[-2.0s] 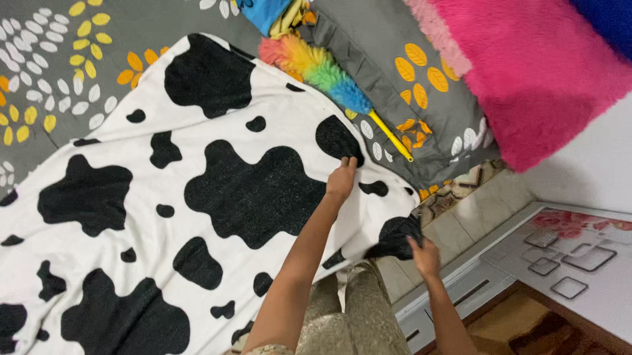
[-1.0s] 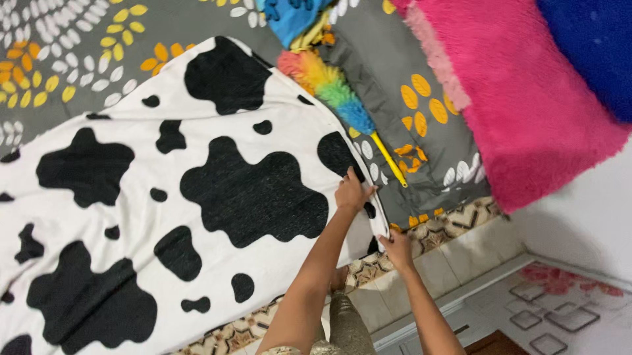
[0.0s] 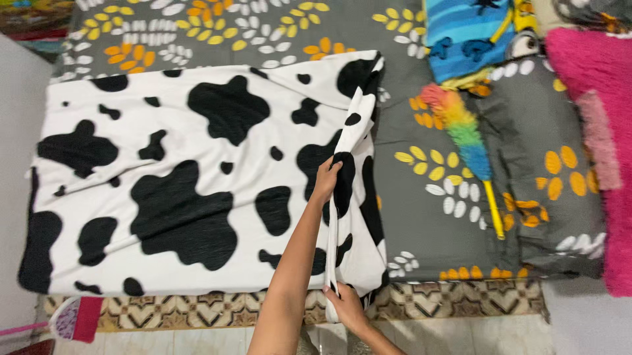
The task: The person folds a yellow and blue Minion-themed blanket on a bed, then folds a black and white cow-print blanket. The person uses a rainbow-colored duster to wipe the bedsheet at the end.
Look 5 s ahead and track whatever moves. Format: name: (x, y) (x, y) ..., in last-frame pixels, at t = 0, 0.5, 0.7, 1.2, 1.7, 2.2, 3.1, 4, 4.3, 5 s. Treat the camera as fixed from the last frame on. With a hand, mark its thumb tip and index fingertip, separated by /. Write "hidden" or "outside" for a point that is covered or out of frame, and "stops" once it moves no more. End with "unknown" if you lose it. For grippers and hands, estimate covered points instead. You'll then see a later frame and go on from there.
black and white cow-print blanket: (207, 177) (182, 182) (164, 181) (145, 178) (134, 167) (148, 177) (175, 171) (173, 168) (171, 168) (146, 199)
left hand: (340, 164)/(343, 159) (238, 150)/(245, 147) (200, 148)/(207, 144) (136, 150)/(146, 146) (90, 157)/(102, 153) (70, 171)/(78, 169) (99, 227)/(96, 226) (100, 234)/(117, 239) (120, 254)/(135, 255) (107, 315)/(122, 298)
right hand: (325, 287)/(332, 299) (231, 280)/(236, 283) (200, 279)/(207, 284) (125, 278)/(129, 282) (59, 288)/(68, 292) (42, 293)/(63, 276) (121, 243)/(118, 240) (259, 226)/(278, 215) (258, 216)/(278, 206) (221, 278)/(230, 275)

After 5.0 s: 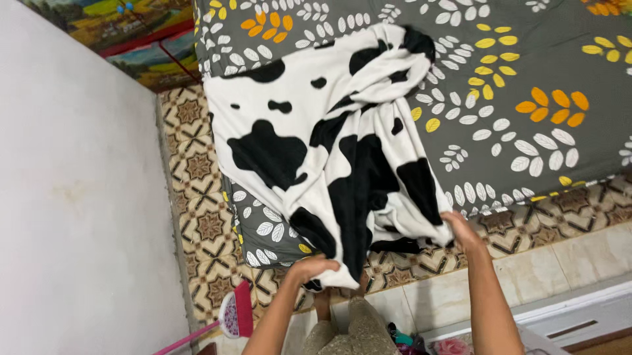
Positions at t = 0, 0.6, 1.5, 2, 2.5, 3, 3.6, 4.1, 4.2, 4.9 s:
black and white cow-print blanket: (331, 158) (333, 227) (302, 286) (261, 312) outside outside outside outside outside outside
left hand: (338, 268)/(325, 258) (357, 349)/(349, 322) (199, 332)/(213, 322) outside/(148, 339) outside outside outside outside outside outside
right hand: (441, 212)/(438, 211) outside outside outside outside outside outside outside outside outside

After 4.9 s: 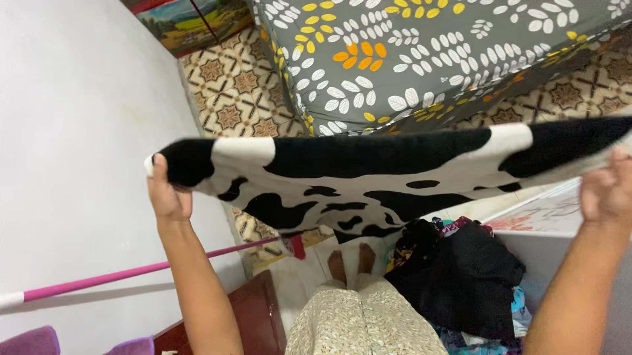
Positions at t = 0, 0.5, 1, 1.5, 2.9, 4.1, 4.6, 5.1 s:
black and white cow-print blanket: (375, 177) (389, 164) (386, 128) (383, 79) outside (348, 53) (348, 48) (335, 41)
left hand: (160, 160)/(176, 151) (221, 170)/(219, 161) (227, 125)/(217, 112) (218, 52)/(211, 47) outside (286, 91)/(269, 97) (316, 69)/(300, 59) (396, 59)/(388, 53)
right hand: (613, 151)/(606, 140) (562, 140)/(575, 120) (589, 115)/(590, 104) (602, 51)/(604, 38) outside (427, 53)/(436, 58) (424, 68)/(433, 67) (399, 83)/(410, 78)

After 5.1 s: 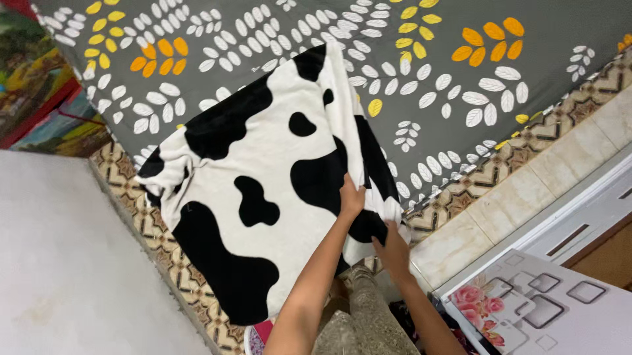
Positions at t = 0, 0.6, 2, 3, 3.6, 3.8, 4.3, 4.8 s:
black and white cow-print blanket: (276, 187) (285, 171) (305, 188) (319, 202) (329, 203) (331, 199) (331, 195) (288, 208)
left hand: (363, 186)/(350, 171) (365, 132)/(359, 123) (332, 180)/(318, 162) (252, 291)/(247, 292) (255, 288)/(252, 285) (258, 287)/(254, 282) (312, 221)/(294, 215) (337, 170)/(321, 153)
right hand: (375, 236)/(387, 221) (395, 251)/(396, 245) (412, 184)/(426, 175) (399, 180)/(412, 180) (411, 190)/(421, 181) (414, 189)/(424, 184) (411, 191)/(427, 180) (377, 237)/(377, 205)

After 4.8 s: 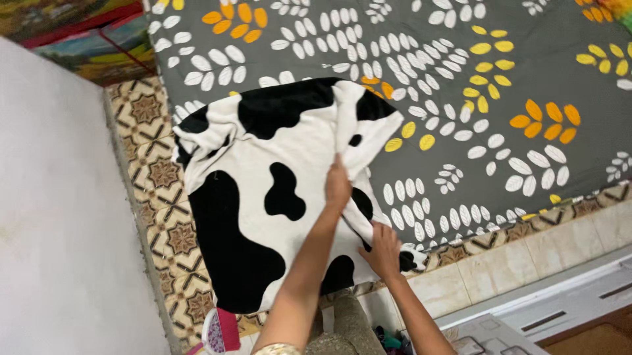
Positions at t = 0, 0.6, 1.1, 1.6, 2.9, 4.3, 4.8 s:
black and white cow-print blanket: (286, 192) (275, 193) (257, 215) (283, 196) (285, 201) (285, 214) (303, 250)
left hand: (344, 175)/(336, 154) (332, 155)/(322, 125) (209, 152)/(189, 133) (246, 203)/(223, 197) (244, 227)/(244, 219) (259, 253)/(268, 241) (264, 264)/(283, 259)
right hand: (361, 250)/(373, 221) (352, 280)/(366, 258) (226, 301)/(246, 271) (287, 270)/(284, 258) (325, 218)/(334, 216) (334, 240)/(326, 241) (345, 273)/(336, 263)

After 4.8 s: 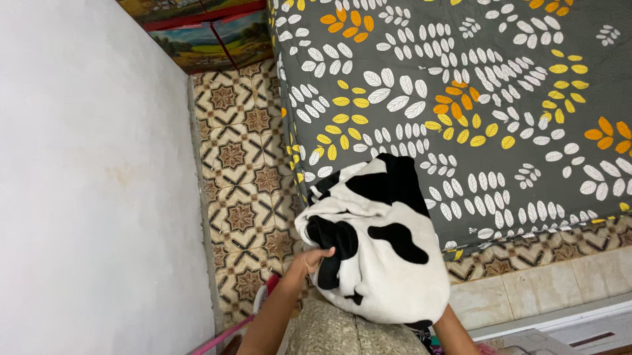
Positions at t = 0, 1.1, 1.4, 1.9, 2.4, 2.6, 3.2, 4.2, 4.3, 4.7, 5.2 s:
black and white cow-print blanket: (375, 242) (457, 45) (426, 55) (383, 148) (369, 176) (359, 198) (367, 156) (366, 164) (375, 173) (470, 223) (588, 251)
left hand: (339, 248)/(349, 250) outside (357, 124)/(355, 121) (338, 203)/(327, 209) (313, 243)/(307, 244) (300, 264)/(293, 268) (295, 124)/(296, 131) (315, 160)/(303, 166) (323, 165)/(313, 170) (416, 191)/(405, 193) (535, 194)/(513, 196)
right hand: (417, 264)/(405, 257) outside (517, 128)/(517, 122) (428, 210)/(446, 204) (405, 278)/(416, 241) (409, 294)/(406, 268) (434, 136)/(433, 129) (416, 172)/(419, 172) (429, 185)/(429, 188) (538, 251)/(515, 248) outside/(628, 298)

